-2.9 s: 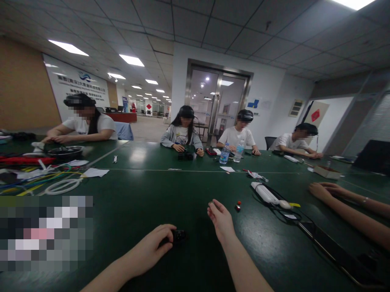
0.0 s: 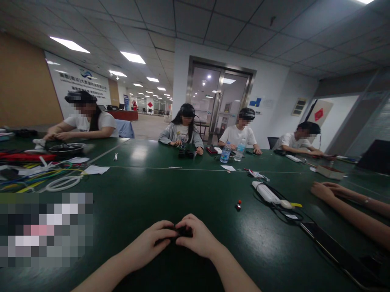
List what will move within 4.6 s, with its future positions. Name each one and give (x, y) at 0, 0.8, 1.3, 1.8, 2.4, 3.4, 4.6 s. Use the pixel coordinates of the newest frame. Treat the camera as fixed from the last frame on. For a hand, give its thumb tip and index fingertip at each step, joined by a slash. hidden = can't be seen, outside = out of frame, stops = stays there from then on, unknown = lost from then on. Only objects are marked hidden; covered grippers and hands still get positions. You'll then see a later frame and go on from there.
small black earbud case: (182, 232) (100, 206) stops
left hand: (168, 241)/(178, 236) (98, 207)/(100, 201) stops
right hand: (179, 242)/(177, 229) (203, 213)/(200, 209) stops

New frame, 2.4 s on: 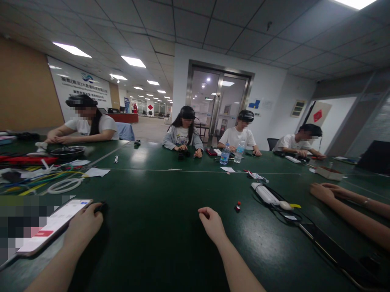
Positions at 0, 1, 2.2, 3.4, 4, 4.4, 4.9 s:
small black earbud case: (102, 208) (101, 208) (101, 208) (101, 208) (175, 236) stops
small dark earbud: hidden hidden hidden hidden hidden (188, 217) (207, 203)
left hand: (99, 209)/(99, 203) (99, 210)/(99, 204) (99, 210)/(101, 204) (98, 208)/(99, 204) (171, 243)/(178, 229) stops
right hand: (202, 215)/(198, 211) (202, 215)/(198, 212) (202, 215)/(198, 211) (201, 216)/(198, 212) (181, 248)/(178, 234) (189, 223)/(188, 218) (206, 206)/(204, 200)

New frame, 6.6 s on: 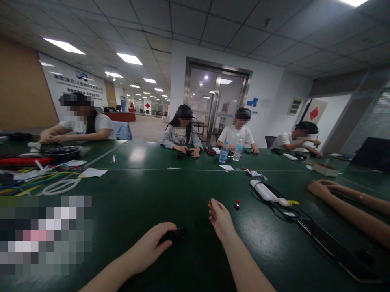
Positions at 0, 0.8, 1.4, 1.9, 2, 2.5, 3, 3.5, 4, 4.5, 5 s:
small black earbud case: (177, 234) (176, 235) (175, 233) (175, 234) (173, 234) (174, 236) (176, 236) (164, 219) (96, 208) stops
small dark earbud: (211, 203) (211, 202) (210, 203) (184, 218) (181, 225) hidden hidden hidden hidden hidden hidden
left hand: (169, 243)/(177, 229) (169, 243)/(177, 229) (169, 242)/(176, 226) (170, 243)/(176, 228) (170, 243)/(177, 228) (170, 244)/(178, 233) (170, 243)/(179, 236) (154, 229)/(163, 223) (95, 210)/(96, 205) stops
right hand: (213, 200)/(212, 201) (213, 199)/(211, 203) (211, 201)/(210, 203) (186, 224)/(184, 216) (181, 232)/(178, 225) (179, 241)/(174, 234) (178, 242)/(175, 235) (191, 222)/(188, 215) (201, 211)/(199, 209) stops

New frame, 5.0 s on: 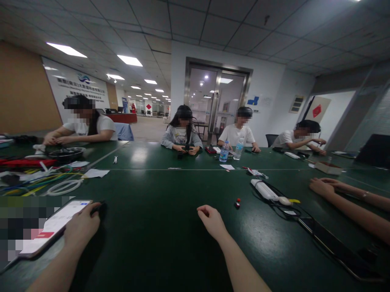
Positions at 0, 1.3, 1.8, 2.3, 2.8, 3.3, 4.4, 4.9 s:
small black earbud case: (99, 208) (100, 208) (100, 208) (156, 211) (171, 229) stops
left hand: (97, 209)/(97, 203) (98, 209)/(98, 204) (99, 208)/(98, 204) (151, 217)/(155, 206) (169, 238)/(175, 216) (170, 238)/(177, 223) (169, 237)/(175, 221) (169, 237)/(175, 221)
right hand: (200, 212)/(197, 210) (200, 213)/(197, 210) (199, 212)/(197, 209) (200, 209)/(199, 206) (176, 243)/(174, 233) (211, 200)/(212, 199) (209, 202)/(208, 202) (210, 203)/(210, 205)

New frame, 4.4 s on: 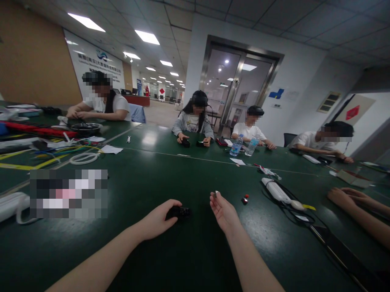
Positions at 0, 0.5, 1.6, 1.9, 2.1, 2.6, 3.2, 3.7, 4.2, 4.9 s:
small black earbud case: (180, 213) (180, 213) (178, 214) (178, 215) (183, 211) (119, 184) (116, 185) (119, 184) (121, 184) (117, 185)
left hand: (176, 220)/(182, 206) (176, 219)/(181, 205) (176, 220)/(182, 210) (176, 220)/(184, 211) (175, 220)/(186, 216) (118, 187)/(122, 181) (114, 189)/(118, 183) stops
right hand: (217, 193)/(215, 193) (217, 194)/(217, 196) (186, 218)/(181, 213) (185, 219)/(180, 214) (188, 218)/(186, 205) (205, 204)/(203, 199) (204, 205)/(201, 201) stops

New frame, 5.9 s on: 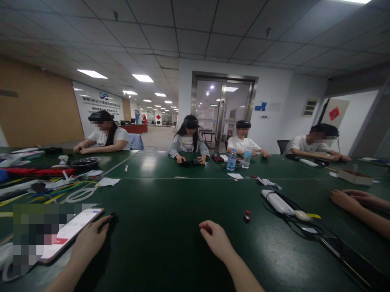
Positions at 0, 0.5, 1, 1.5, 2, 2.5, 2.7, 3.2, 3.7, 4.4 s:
small black earbud case: (112, 219) (161, 221) (179, 248) (177, 249) (181, 248) stops
small dark earbud: hidden hidden hidden (185, 247) (211, 215) (211, 216) (211, 215) (209, 216) (209, 218) (201, 217)
left hand: (107, 222)/(109, 216) (155, 226)/(159, 219) (175, 260)/(182, 230) (176, 260)/(183, 232) (178, 259)/(184, 238) (177, 260)/(184, 240) (177, 259)/(184, 239) stops
right hand: (204, 231)/(199, 227) (203, 230)/(199, 224) (184, 263)/(182, 246) (188, 251)/(186, 243) (212, 214)/(213, 212) (213, 216)/(214, 213) (214, 214)/(213, 214) (211, 216)/(212, 213) (212, 217)/(212, 214) (202, 221)/(203, 213)

